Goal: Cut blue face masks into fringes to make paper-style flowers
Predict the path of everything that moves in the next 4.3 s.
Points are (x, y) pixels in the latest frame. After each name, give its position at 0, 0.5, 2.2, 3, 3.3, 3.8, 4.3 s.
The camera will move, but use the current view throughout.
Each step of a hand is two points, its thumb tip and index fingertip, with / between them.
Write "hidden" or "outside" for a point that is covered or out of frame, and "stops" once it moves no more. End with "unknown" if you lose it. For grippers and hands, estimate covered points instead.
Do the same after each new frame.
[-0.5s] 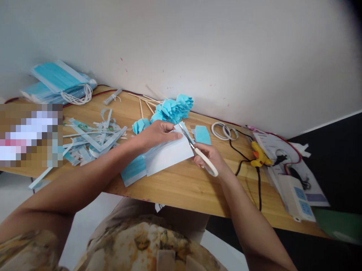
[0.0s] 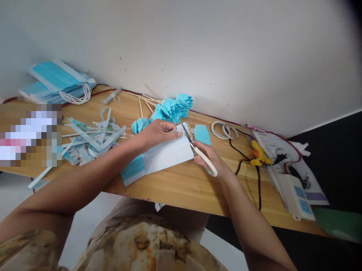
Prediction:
white-handled scissors: (197, 150) (196, 149) (214, 138) (208, 139) stops
blue and white face mask: (168, 154) (168, 153) (180, 114) (177, 120) (178, 125) stops
left hand: (185, 136)/(178, 140) (185, 136)/(178, 140) (205, 123)/(201, 125) (198, 124)/(187, 124) (197, 128)/(188, 128) stops
right hand: (193, 159)/(191, 154) (191, 157)/(191, 154) (214, 140)/(202, 141) (205, 142)/(195, 142) (208, 140)/(197, 140) (211, 139)/(199, 146) (209, 139)/(200, 146)

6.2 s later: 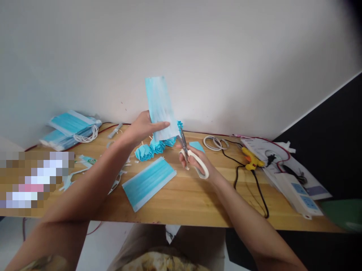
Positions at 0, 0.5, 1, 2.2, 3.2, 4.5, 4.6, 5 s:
blue and white face mask: (161, 108) (161, 112) (167, 117) (168, 117) (168, 117) (172, 125) stops
left hand: (170, 124)/(167, 119) (175, 129)/(173, 113) (179, 134)/(177, 120) (179, 136)/(178, 122) (178, 134)/(175, 131) (181, 139)/(177, 136) stops
right hand: (187, 156)/(175, 147) (186, 156)/(177, 149) (186, 158)/(177, 148) (184, 157)/(178, 148) (183, 157)/(178, 148) (186, 156)/(185, 159) stops

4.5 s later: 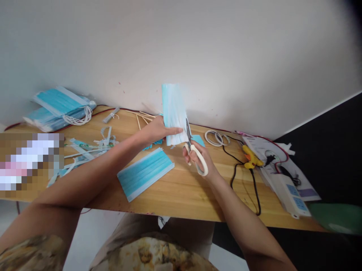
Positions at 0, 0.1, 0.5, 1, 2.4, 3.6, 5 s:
blue and white face mask: (175, 114) (175, 113) (174, 114) (175, 114) (177, 120) (177, 121) (179, 128)
right hand: (189, 150)/(186, 152) (189, 150)/(186, 153) (189, 149)/(186, 153) (188, 149)/(185, 153) (189, 145)/(184, 150) (188, 149)/(191, 155) (188, 150)/(186, 131)

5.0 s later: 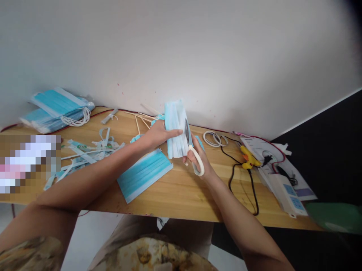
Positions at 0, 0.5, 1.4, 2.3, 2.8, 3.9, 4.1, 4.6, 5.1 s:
blue and white face mask: (177, 129) (177, 128) (176, 128) (177, 132) (177, 133) (175, 133) (176, 136) stops

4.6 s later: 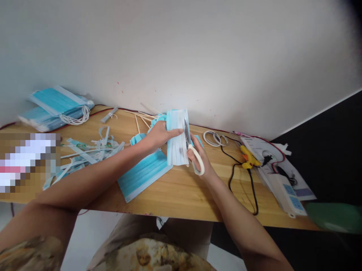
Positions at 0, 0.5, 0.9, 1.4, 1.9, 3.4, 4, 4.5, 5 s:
blue and white face mask: (177, 138) (177, 137) (177, 138) (175, 139) (179, 144) (177, 145) (179, 150) stops
left hand: (184, 130)/(181, 131) (185, 130)/(181, 130) (184, 130)/(181, 131) (180, 124)/(177, 127) (185, 131)/(180, 133) (183, 125)/(177, 129) (185, 130)/(180, 133) stops

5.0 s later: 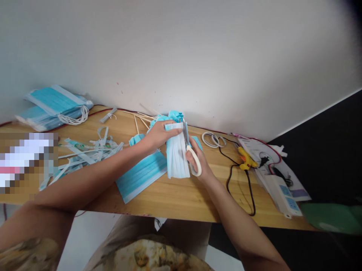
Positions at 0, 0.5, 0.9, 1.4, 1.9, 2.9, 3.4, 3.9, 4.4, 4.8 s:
white-handled scissors: (188, 148) (189, 147) (189, 147) (188, 148) (192, 144) (207, 138) (234, 134) (217, 140) (196, 138) (189, 155)
blue and white face mask: (176, 151) (177, 154) (176, 154) (176, 154) (164, 118) (180, 161) (211, 152) (199, 162) (176, 166) (180, 203)
long mask edge strip: hidden hidden hidden hidden (174, 105) (183, 124) (215, 123) (195, 132) (173, 129) (172, 157)
short mask edge scrap: hidden hidden hidden hidden hidden hidden (184, 146) (102, 134) hidden hidden
left hand: (184, 130)/(178, 133) (185, 133)/(179, 136) (185, 134)/(180, 136) (185, 134)/(179, 135) (154, 94)/(148, 98) (196, 150)/(199, 138) (182, 150)/(183, 146) (112, 128)/(110, 130) (163, 161)/(163, 157) (166, 156)/(173, 144)
right hand: (185, 150)/(181, 134) (185, 151)/(182, 133) (185, 150)/(182, 133) (185, 150)/(181, 133) (196, 148)/(183, 136) (194, 143)/(197, 130) (228, 134)/(217, 126) (208, 146)/(204, 137) (181, 148)/(179, 134) (177, 176)/(169, 147)

